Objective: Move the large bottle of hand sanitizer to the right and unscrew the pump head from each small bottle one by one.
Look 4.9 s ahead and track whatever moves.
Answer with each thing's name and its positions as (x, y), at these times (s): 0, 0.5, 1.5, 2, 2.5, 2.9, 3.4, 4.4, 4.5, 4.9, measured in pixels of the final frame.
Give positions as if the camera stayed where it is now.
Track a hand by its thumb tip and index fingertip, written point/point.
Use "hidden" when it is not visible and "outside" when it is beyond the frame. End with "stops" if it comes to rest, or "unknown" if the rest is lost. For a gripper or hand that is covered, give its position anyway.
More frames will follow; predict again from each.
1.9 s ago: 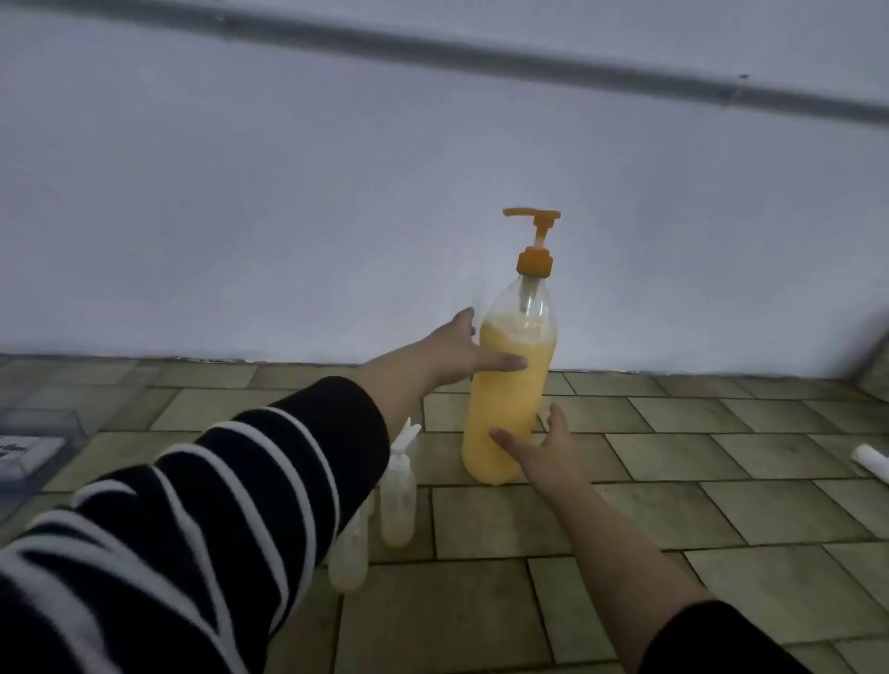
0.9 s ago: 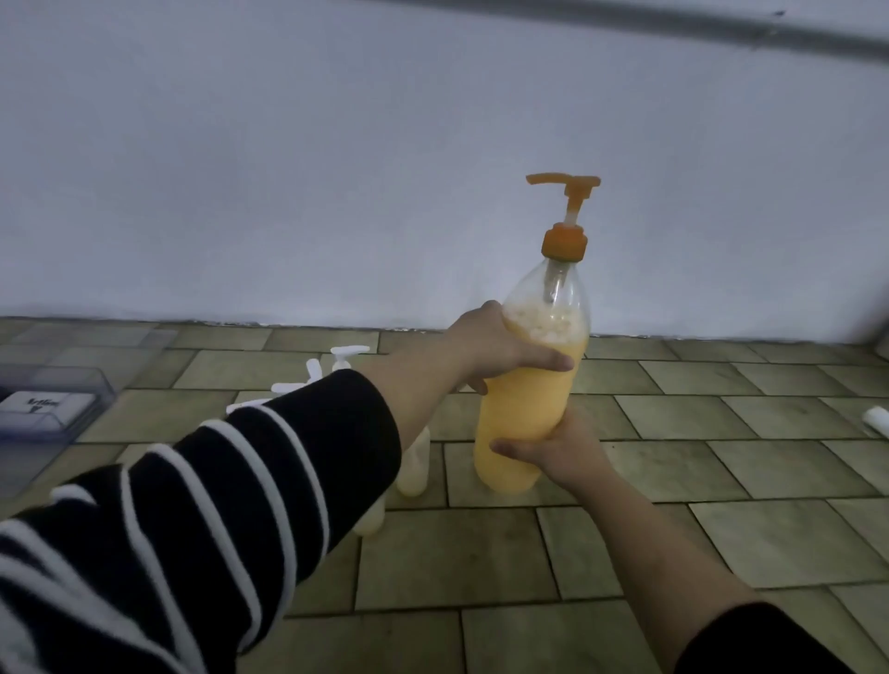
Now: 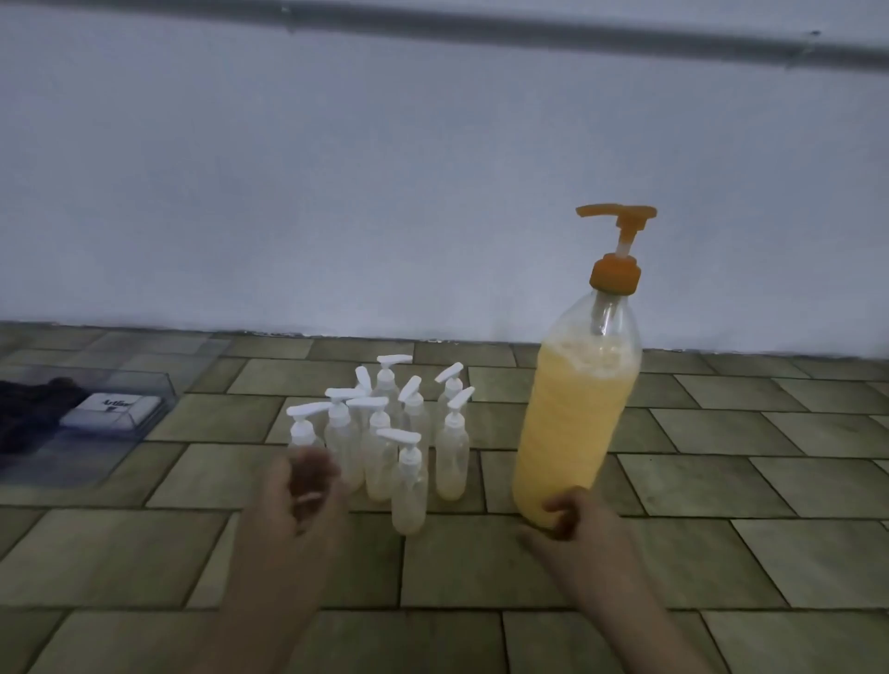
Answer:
small clear bottle: (408, 497) (405, 502) (405, 529) stops
small clear bottle: (306, 456) (306, 456) (306, 456) (306, 456) (306, 471) (309, 444) (343, 440) (339, 468) (332, 495) (344, 510)
white pump head with tube: (408, 450) (405, 455) (527, 432) (553, 571) (552, 567) hidden hidden (537, 548) stops
white pump head with tube: (303, 424) (303, 424) (303, 424) (303, 424) (304, 421) (330, 373) (380, 371) (553, 347) (579, 391) (555, 549)
left hand: (355, 475)/(345, 461) (418, 502)/(420, 469) (426, 522)/(414, 501) (409, 537)/(377, 489) (329, 469)/(303, 452) (343, 443)/(313, 416) (381, 459)/(373, 422) (367, 479)/(350, 449) (358, 494)/(340, 480) (363, 523)/(349, 501)
right hand: (514, 528)/(543, 501) (387, 463)/(408, 464) (509, 452)/(546, 388) (541, 598)/(564, 590) (531, 531)/(535, 519) (355, 418)/(374, 387) (383, 383)/(403, 334) (527, 365)/(549, 325) (581, 414)/(580, 383) (545, 577)/(543, 541)

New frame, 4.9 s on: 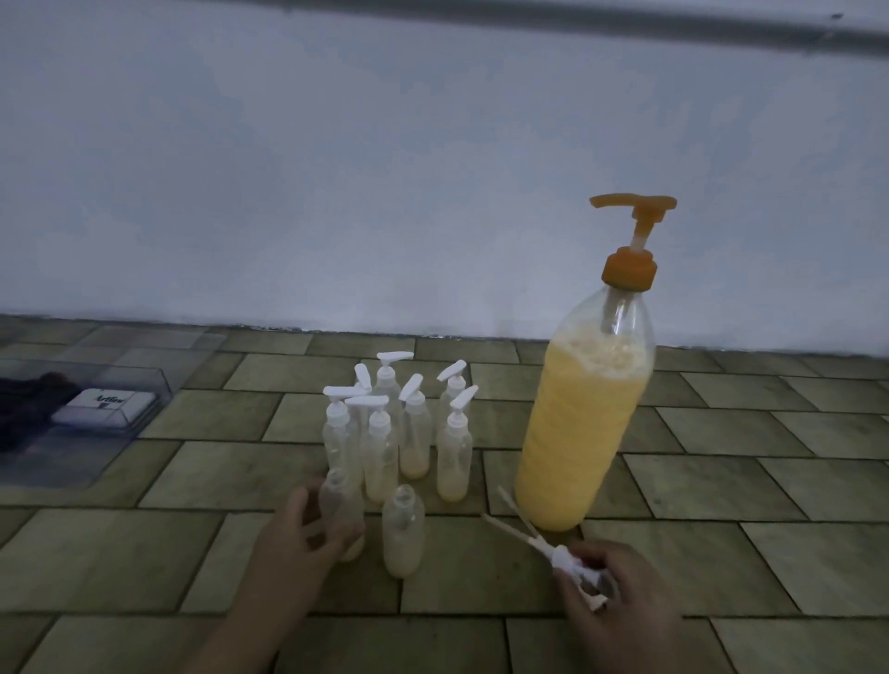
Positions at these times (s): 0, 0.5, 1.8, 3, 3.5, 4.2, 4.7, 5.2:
small clear bottle: (342, 445) (342, 445) (380, 479) (251, 504) (305, 567) (296, 588) stops
small clear bottle: (361, 417) (361, 417) (361, 417) (361, 417) (361, 417) (361, 430) (254, 386) (379, 484)
white pump head with tube: (563, 557) (535, 573) hidden (521, 577) stops
white pump head with tube: (338, 404) (338, 404) (426, 412) (603, 507) (508, 567) (505, 564) (506, 573) (506, 573)
white pump head with tube: (363, 377) (363, 377) (363, 377) (363, 377) (363, 377) (364, 383) (237, 294) (427, 396)
left hand: (361, 527)/(347, 504) (289, 484)/(289, 436) (414, 495)/(412, 431) (291, 492)/(274, 458) (333, 598)/(320, 520) (367, 431)/(371, 401) (276, 361)/(253, 333) (417, 478)/(416, 445)
right hand: (551, 585)/(549, 548) (532, 598)/(536, 588) (402, 435)/(419, 418) (579, 532)/(600, 508) (512, 573)/(509, 568) (517, 564)/(517, 554) (510, 437)/(515, 424) (434, 411)/(446, 352)

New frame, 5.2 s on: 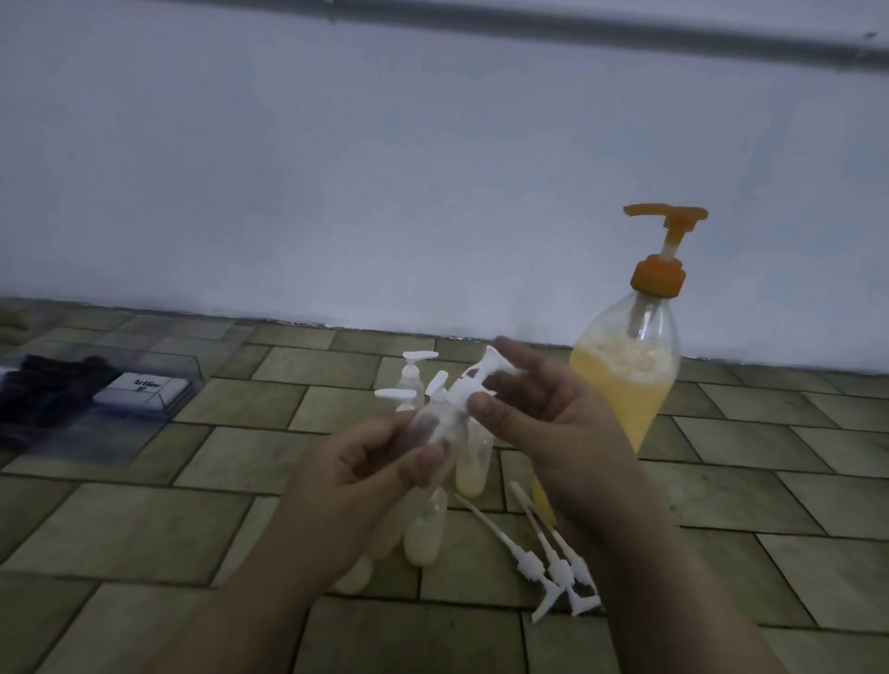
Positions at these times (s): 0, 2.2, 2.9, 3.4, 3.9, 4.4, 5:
small clear bottle: (421, 466) (345, 461) stops
small clear bottle: (403, 454) (403, 454) (402, 446) (471, 464) (483, 472) (477, 465) (407, 382)
white pump head with tube: (468, 386) (522, 570) (529, 589) stops
white pump head with tube: (401, 400) (401, 400) (399, 388) (464, 362) (518, 367) (529, 381) (727, 400)
left hand: (455, 462)/(452, 434) (370, 407)/(364, 374) (412, 383)/(396, 399) (498, 355)/(470, 350) (494, 467)/(504, 450) (486, 480)/(495, 444) (431, 397)/(416, 351)
right hand: (473, 401)/(482, 347) (519, 609)/(508, 612) (524, 564)/(517, 544) (439, 380)/(465, 410) (510, 385)/(485, 377) (522, 404)/(538, 323) (702, 394)/(716, 372)

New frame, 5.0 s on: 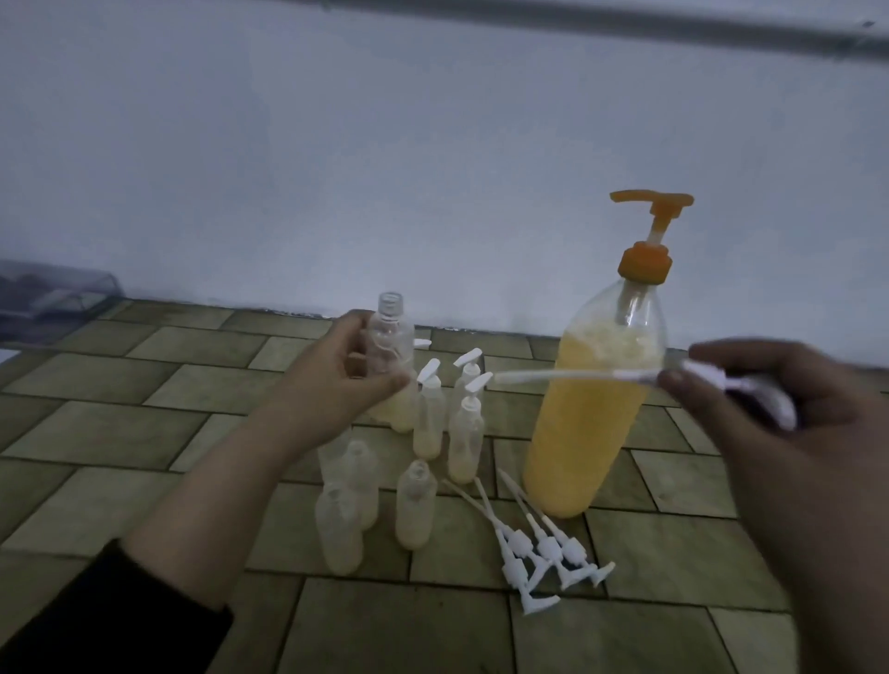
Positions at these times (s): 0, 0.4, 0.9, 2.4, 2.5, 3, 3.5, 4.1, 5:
small clear bottle: (390, 361) (408, 409) (405, 442) (412, 454) stops
small clear bottle: (397, 381) (397, 381) (397, 381) (414, 289) (432, 254) (508, 443) (494, 480) (494, 488) (473, 487)
white pump head with tube: (694, 377) (558, 549) (527, 554) (540, 567) stops
white pump head with tube: (421, 343) (421, 343) (421, 343) (372, 237) (364, 189) (525, 391) (513, 399) (506, 435) (603, 492)
left hand: (420, 382)/(405, 337) (418, 423)/(419, 376) (418, 462)/(416, 410) (406, 267)/(397, 261) (407, 224)/(402, 217) (519, 474)/(522, 430) (512, 467)/(523, 428) (509, 488)/(503, 444) (489, 488)/(491, 427)
right hand: (675, 373)/(691, 353) (546, 548)/(548, 528) (516, 580)/(510, 545) (557, 486)/(564, 460) (571, 423)/(589, 398) (503, 401)/(520, 392) (514, 415)/(504, 386) (489, 457)/(518, 376) (584, 502)/(627, 455)

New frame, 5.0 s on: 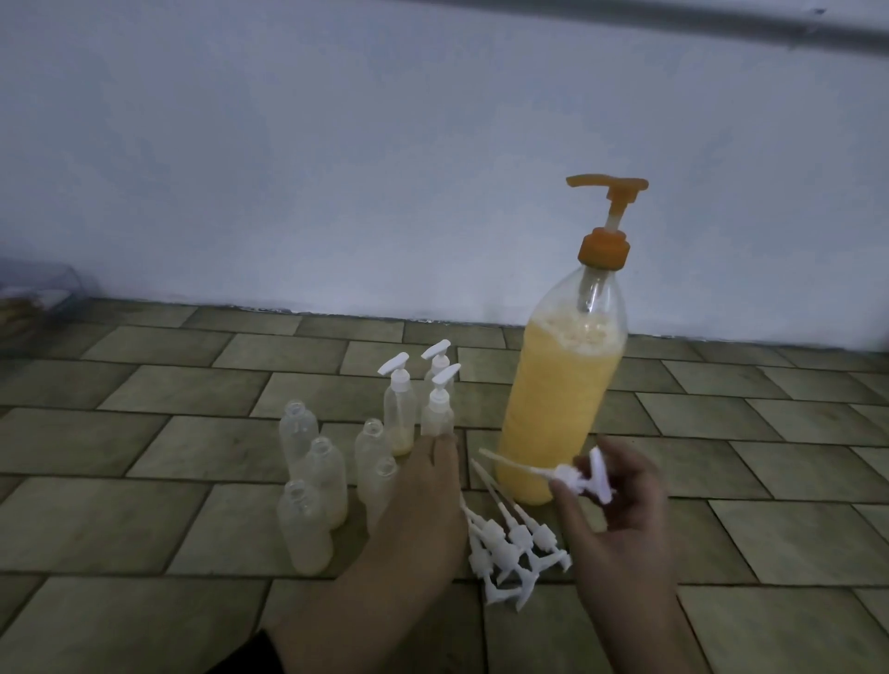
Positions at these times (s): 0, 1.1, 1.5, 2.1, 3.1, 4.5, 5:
small clear bottle: (438, 479) (432, 506) stops
small clear bottle: (399, 418) (402, 418) (391, 355) (441, 424) (425, 363) hidden hidden
white pump head with tube: (565, 478) (517, 510) (516, 516) (516, 516) (516, 516) hidden hidden
white pump head with tube: (397, 370) (403, 368) (370, 299) (512, 333) (590, 238) (523, 511) (525, 515)
white pump head with tube: (442, 388) (442, 388) (442, 388) (442, 388) (442, 388) (444, 386) (428, 362)
left hand: (456, 479)/(458, 418) (407, 416)/(396, 396) (396, 337)/(389, 327) (492, 403)/(490, 360) (471, 354)/(450, 321) (447, 429)/(433, 410) (438, 404)/(450, 370)
right hand: (549, 489)/(589, 440) (513, 506)/(509, 497) (516, 457)/(515, 448) (482, 331)/(491, 321) (575, 250)/(629, 155) (515, 540)/(518, 517) (535, 488)/(530, 473)

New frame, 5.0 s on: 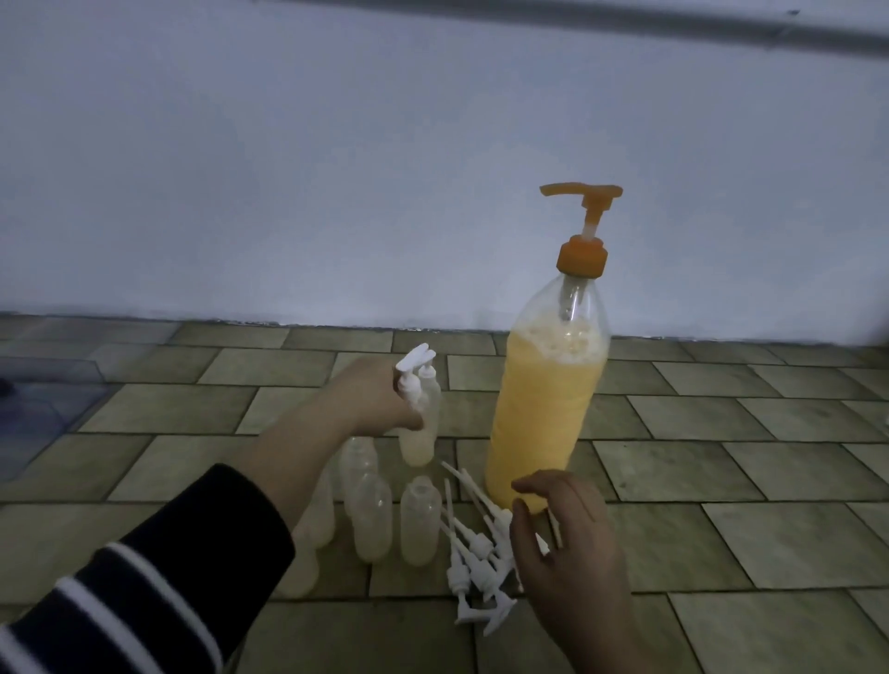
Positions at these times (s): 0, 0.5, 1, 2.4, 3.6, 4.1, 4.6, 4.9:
small clear bottle: (415, 428) (436, 400) (434, 398) (400, 451) (387, 446) stops
small clear bottle: (429, 396) (429, 396) (429, 396) (429, 396) (426, 407) (429, 346) (430, 361) (432, 333)
white pump head with tube: (410, 375) (473, 317) (470, 311) (507, 528) (506, 517) hidden hidden hidden
white pump head with tube: (426, 367) (426, 367) (426, 367) (426, 367) (428, 364) (419, 291) (426, 272) (460, 253)
left hand: (422, 418)/(434, 381) (467, 383)/(481, 348) (466, 370)/(481, 334) (434, 446)/(420, 419) (435, 393)/(424, 379) (438, 323)/(422, 317) (448, 306)/(434, 286) (463, 347)/(450, 326)
right hand: (521, 502)/(516, 487) (469, 315)/(486, 294) (444, 328)/(486, 247) (495, 556)/(504, 530) (488, 561)/(492, 547) (484, 397)/(479, 359) (414, 334)/(432, 296) (431, 268)/(455, 263)

